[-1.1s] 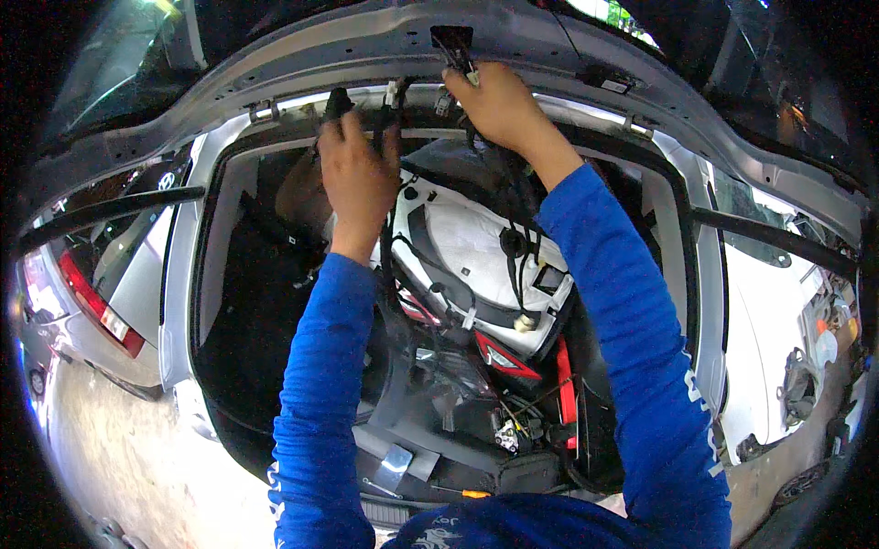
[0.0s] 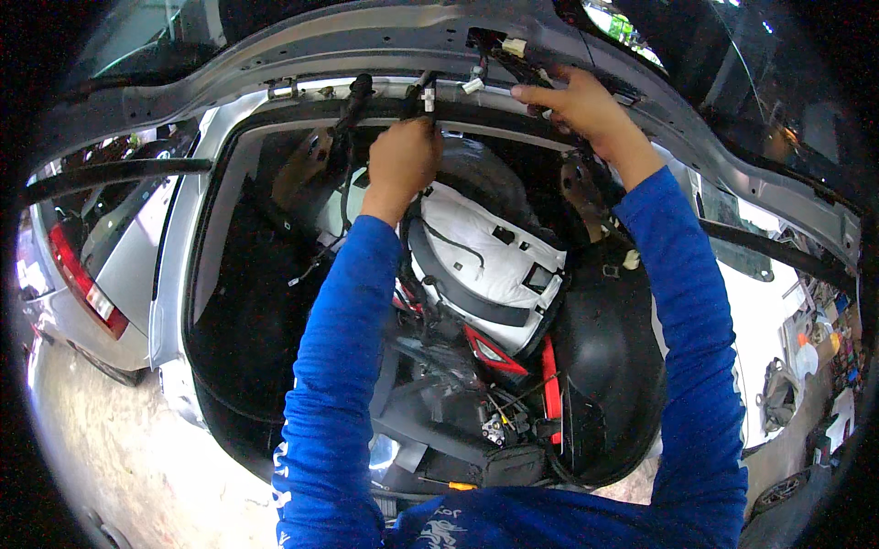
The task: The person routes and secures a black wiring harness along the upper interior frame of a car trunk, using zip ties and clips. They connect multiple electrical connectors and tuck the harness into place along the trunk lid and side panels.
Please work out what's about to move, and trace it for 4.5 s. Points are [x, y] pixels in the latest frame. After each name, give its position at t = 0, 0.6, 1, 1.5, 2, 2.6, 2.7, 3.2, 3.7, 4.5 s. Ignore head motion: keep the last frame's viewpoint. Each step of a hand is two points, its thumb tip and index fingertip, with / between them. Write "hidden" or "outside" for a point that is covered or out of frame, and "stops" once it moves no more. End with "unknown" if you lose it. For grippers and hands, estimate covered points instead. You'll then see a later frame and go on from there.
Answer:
black wiring harness with white connectors: [409, 192] [427, 179] [419, 144] [437, 166] [366, 149] [391, 155] [389, 152] [386, 152] [382, 162] [403, 160]
left hand: [438, 131]/[426, 136] [442, 84]/[437, 94] [436, 91]/[434, 96] [460, 103]/[459, 110] [407, 89]/[399, 89] [417, 77]/[392, 70] [406, 79]/[386, 67] [389, 65]/[369, 59] [418, 73]/[402, 74] [413, 83]/[411, 72]
right hand: [521, 93]/[537, 79] [494, 87]/[506, 62] [500, 70]/[510, 46] [508, 53]/[515, 31] [524, 73]/[526, 42] [441, 110]/[445, 90] [436, 110]/[442, 84] [417, 120]/[427, 88] [418, 110]/[434, 99] [441, 90]/[455, 82]

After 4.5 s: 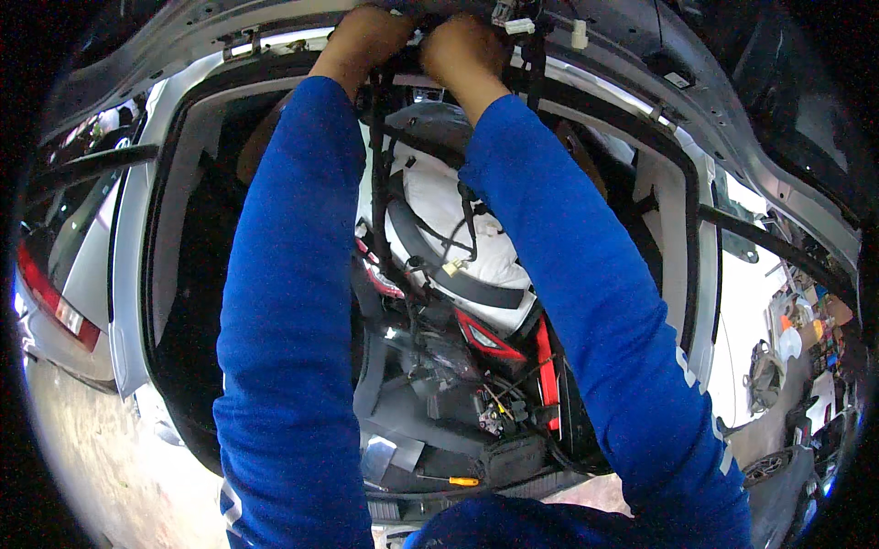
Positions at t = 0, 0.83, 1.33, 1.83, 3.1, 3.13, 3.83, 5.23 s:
black wiring harness with white connectors: [378, 130] [381, 130] hidden hidden [312, 144] [314, 145] [295, 150] [368, 150]
black-handled cutting pliers: hidden hidden hidden hidden [464, 471] [464, 471] [466, 469] [443, 49]
left hand: [391, 38]/[389, 26] [423, 25]/[405, 23] unknown
right hand: [427, 45]/[444, 37] [425, 110]/[424, 76] [515, 477]/[514, 471] [490, 490]/[491, 483] [466, 475]/[471, 480] [467, 476]/[471, 481] [468, 474]/[471, 480] [457, 63]/[442, 79]

